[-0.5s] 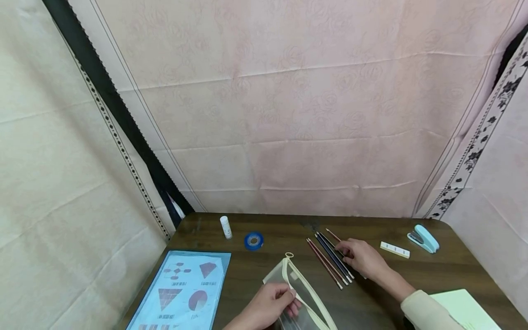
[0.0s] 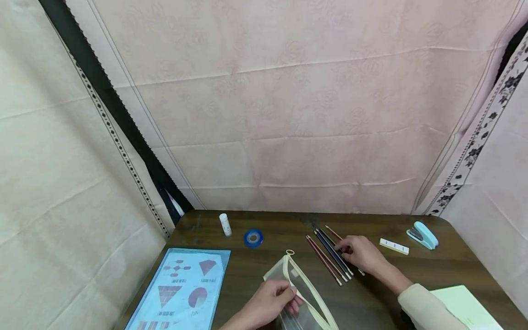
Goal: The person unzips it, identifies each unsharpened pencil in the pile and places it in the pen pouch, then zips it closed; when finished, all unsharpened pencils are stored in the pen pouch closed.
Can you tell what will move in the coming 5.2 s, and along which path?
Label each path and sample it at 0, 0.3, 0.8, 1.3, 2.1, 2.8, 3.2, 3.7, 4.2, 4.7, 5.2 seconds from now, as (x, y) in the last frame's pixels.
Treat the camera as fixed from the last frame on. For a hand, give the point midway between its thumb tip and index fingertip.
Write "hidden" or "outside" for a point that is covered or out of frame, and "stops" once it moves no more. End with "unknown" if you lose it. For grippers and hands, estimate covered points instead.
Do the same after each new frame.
dark unsharpened pencil: (342, 251) (342, 251) (341, 249) (333, 244) (313, 273) (303, 290) (303, 292) hidden hidden hidden hidden
left hand: (297, 295) (297, 295) (295, 294) (296, 294) (295, 293) (295, 292) (295, 292) (295, 292) (298, 293) (299, 298) (285, 260)
right hand: (337, 253) (337, 252) (338, 250) (331, 247) (313, 277) (308, 299) (307, 299) (303, 293) (300, 254) stops

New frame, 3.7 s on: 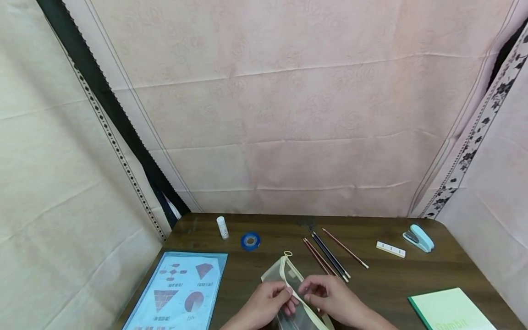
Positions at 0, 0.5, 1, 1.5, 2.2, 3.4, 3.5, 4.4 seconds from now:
translucent mesh pen pouch with cream zipper: (298, 304) (301, 304) (300, 302) (295, 301) (296, 301) (282, 307) (282, 307) (286, 302)
left hand: (293, 295) (295, 296) (297, 301) (283, 263) (287, 260) (286, 270) (287, 270) (266, 255)
right hand: (301, 296) (298, 257) (294, 255) (296, 257) (293, 255) (298, 280) (299, 280) (313, 297)

